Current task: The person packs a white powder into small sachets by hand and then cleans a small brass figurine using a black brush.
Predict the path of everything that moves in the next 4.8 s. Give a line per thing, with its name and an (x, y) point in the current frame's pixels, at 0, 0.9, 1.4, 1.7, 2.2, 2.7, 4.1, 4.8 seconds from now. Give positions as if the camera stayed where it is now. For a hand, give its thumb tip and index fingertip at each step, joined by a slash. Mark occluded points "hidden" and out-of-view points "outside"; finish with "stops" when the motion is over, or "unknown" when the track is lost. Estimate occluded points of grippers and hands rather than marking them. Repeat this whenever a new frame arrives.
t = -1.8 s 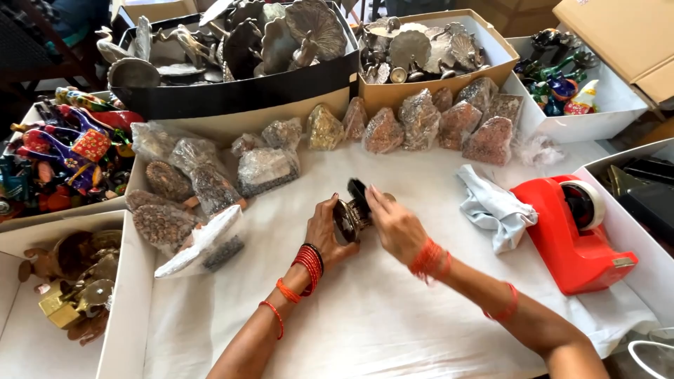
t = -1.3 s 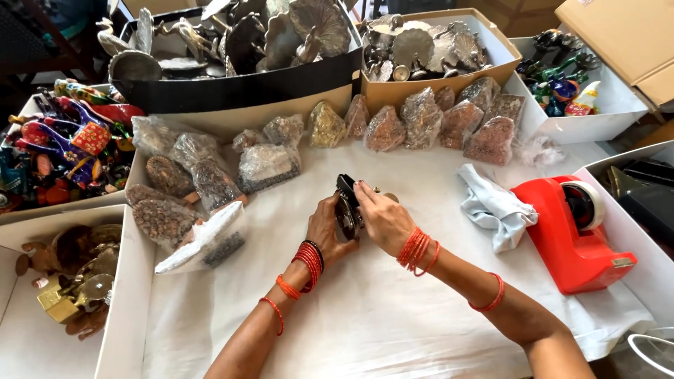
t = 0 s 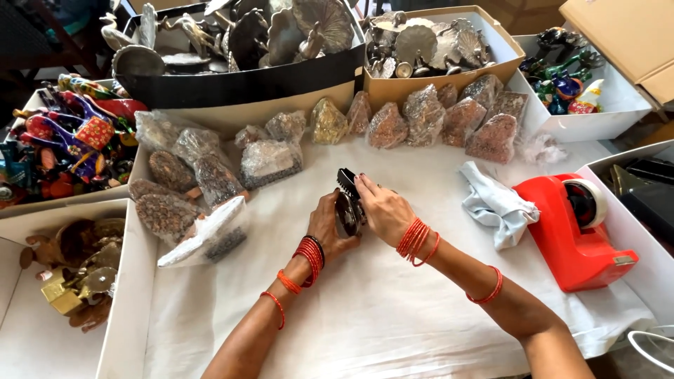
small brass figurine: (355, 213) (373, 209) (374, 209) (380, 214) (360, 206) (355, 211) (362, 206) (365, 206)
black cleaning brush: (350, 186) (396, 175) (415, 190) (414, 186) (381, 213) (350, 188) (364, 208) (370, 210)
left hand: (358, 241)/(337, 188) (357, 211)/(322, 185) (367, 223)/(343, 199) (372, 238)/(356, 193) (361, 232)/(340, 183) (361, 234)/(327, 183) (361, 231)/(328, 189) (362, 230)/(341, 193)
right hand: (366, 201)/(361, 177) (405, 194)/(405, 168) (422, 200)/(428, 174) (421, 196)/(426, 171) (391, 233)/(392, 200) (365, 196)/(359, 174) (390, 234)/(376, 204) (396, 234)/(381, 205)

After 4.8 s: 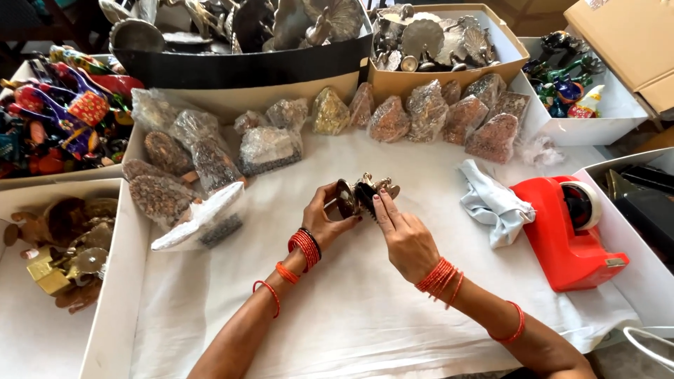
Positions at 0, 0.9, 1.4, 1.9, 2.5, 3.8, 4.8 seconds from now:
small brass figurine: (362, 196) (354, 197) (356, 195) (354, 196) (350, 196) (367, 219) (370, 213)
black cleaning brush: (368, 200) (357, 176) (372, 192) (361, 177) (344, 168) (377, 211) (377, 211)
left hand: (359, 220)/(339, 183) (359, 221)/(338, 184) (360, 216)/(336, 185) (360, 218)/(335, 185) (360, 219)/(335, 182) (378, 244)/(349, 196) (374, 240)/(353, 195)
right hand: (393, 225)/(379, 195) (385, 193)/(371, 162) (395, 216)/(384, 185) (388, 199)/(375, 168) (371, 186)/(357, 158) (401, 236)/(391, 203) (396, 235)/(390, 203)

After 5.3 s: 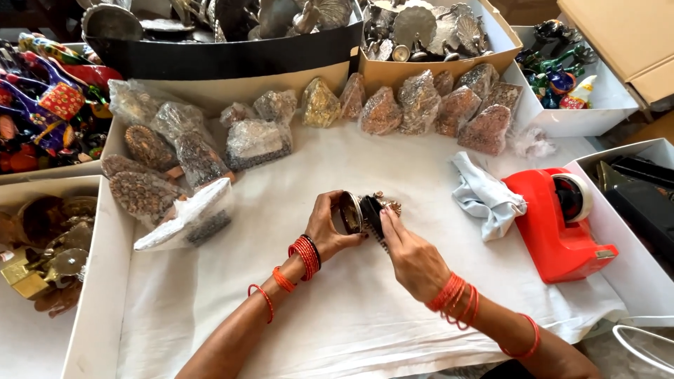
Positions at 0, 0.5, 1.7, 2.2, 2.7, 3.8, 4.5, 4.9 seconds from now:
black cleaning brush: (373, 219) (356, 192) (359, 186) (383, 204) (394, 214) (356, 188) (358, 189) (380, 210)
left hand: (364, 238)/(341, 192) (365, 239)/(341, 192) (366, 239)/(342, 193) (368, 243)/(345, 191) (367, 242)/(345, 191) (340, 234)/(341, 181) stops
right hand: (390, 241)/(386, 208) (380, 215)/(370, 183) (385, 198)/(372, 168) (406, 226)/(397, 193) (417, 232)/(406, 201) (386, 210)/(369, 177) (383, 205)/(370, 177) (403, 229)/(392, 199)

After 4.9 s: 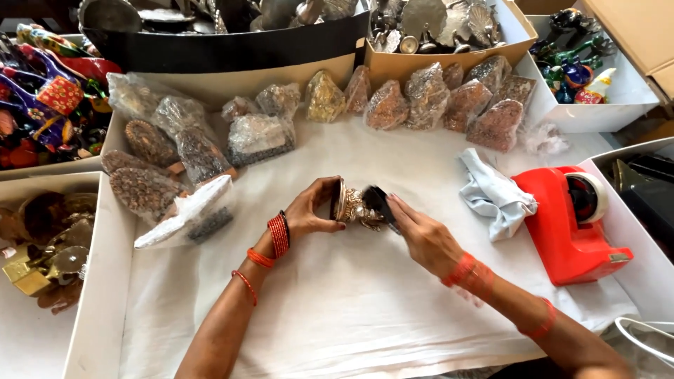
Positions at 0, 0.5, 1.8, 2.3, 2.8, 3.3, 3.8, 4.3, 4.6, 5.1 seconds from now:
black cleaning brush: (381, 207) (393, 228) (383, 200) (383, 202) (383, 193) (388, 175) (382, 176) (394, 201) (374, 184) (391, 192)
left hand: (341, 228)/(340, 178) (347, 235)/(347, 183) (371, 221)/(333, 184) (372, 221)/(334, 185) (371, 220)/(333, 185) (370, 221)/(336, 184) (359, 224)/(339, 179) (359, 216)/(345, 187) (358, 222)/(345, 178) (363, 222)/(346, 178)
right hand: (404, 227)/(393, 197) (405, 248)/(404, 217) (379, 226)/(389, 195) (382, 228)/(385, 197) (382, 220)/(381, 194) (386, 199)/(383, 180) (398, 193)/(389, 176) (402, 224)/(400, 187) (393, 207)/(387, 178) (403, 214)/(401, 181)

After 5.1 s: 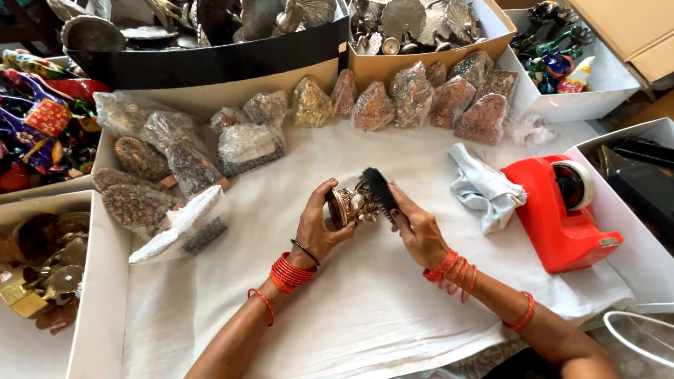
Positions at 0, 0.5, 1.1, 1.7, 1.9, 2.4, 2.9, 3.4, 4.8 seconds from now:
black cleaning brush: (380, 193) (376, 198) (368, 189) (372, 195) (355, 181) (358, 182) (393, 201) (387, 204) (380, 194)
left hand: (354, 224)/(334, 181) (353, 227)/(338, 180) (353, 227)/(332, 178) (354, 223)/(332, 180) (353, 223)/(329, 181) (354, 223)/(330, 180) (356, 225)/(331, 183) (365, 233)/(333, 195) (364, 230)/(337, 199)
right hand: (394, 214)/(390, 181) (399, 216)/(385, 189) (384, 211)/(377, 179) (382, 218)/(378, 191) (372, 202)/(364, 172) (376, 206)/(365, 178) (407, 222)/(403, 192) (394, 225)/(393, 193) (382, 219)/(387, 186)

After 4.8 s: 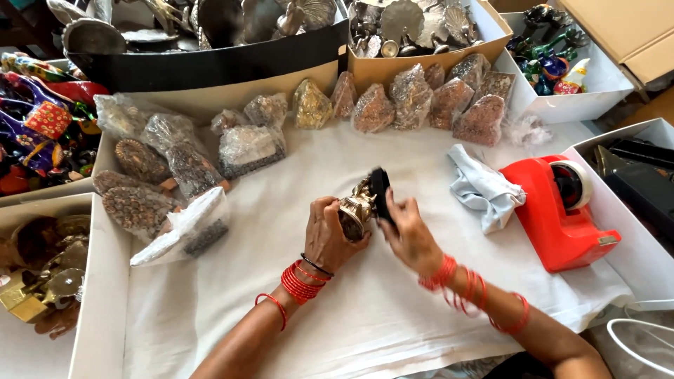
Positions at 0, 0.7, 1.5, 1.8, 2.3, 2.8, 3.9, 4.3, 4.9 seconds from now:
black cleaning brush: (381, 196) (403, 174) (396, 204) (364, 191) (382, 208) (359, 188) (349, 189) (365, 214) (366, 215)
left hand: (366, 232)/(339, 201) (352, 232)/(344, 195) (350, 228)/(335, 176) (350, 228)/(335, 176) (361, 235)/(335, 189) (359, 236)/(339, 197) (356, 228)/(338, 196) (356, 233)/(340, 196) (354, 238)/(341, 198)
right hand: (384, 220)/(389, 187) (418, 196)/(430, 159) (420, 221)/(404, 200) (396, 211)/(372, 183) (402, 233)/(398, 192) (373, 208)/(367, 176) (365, 215)/(358, 180) (378, 246)/(373, 208) (380, 247)/(374, 209)

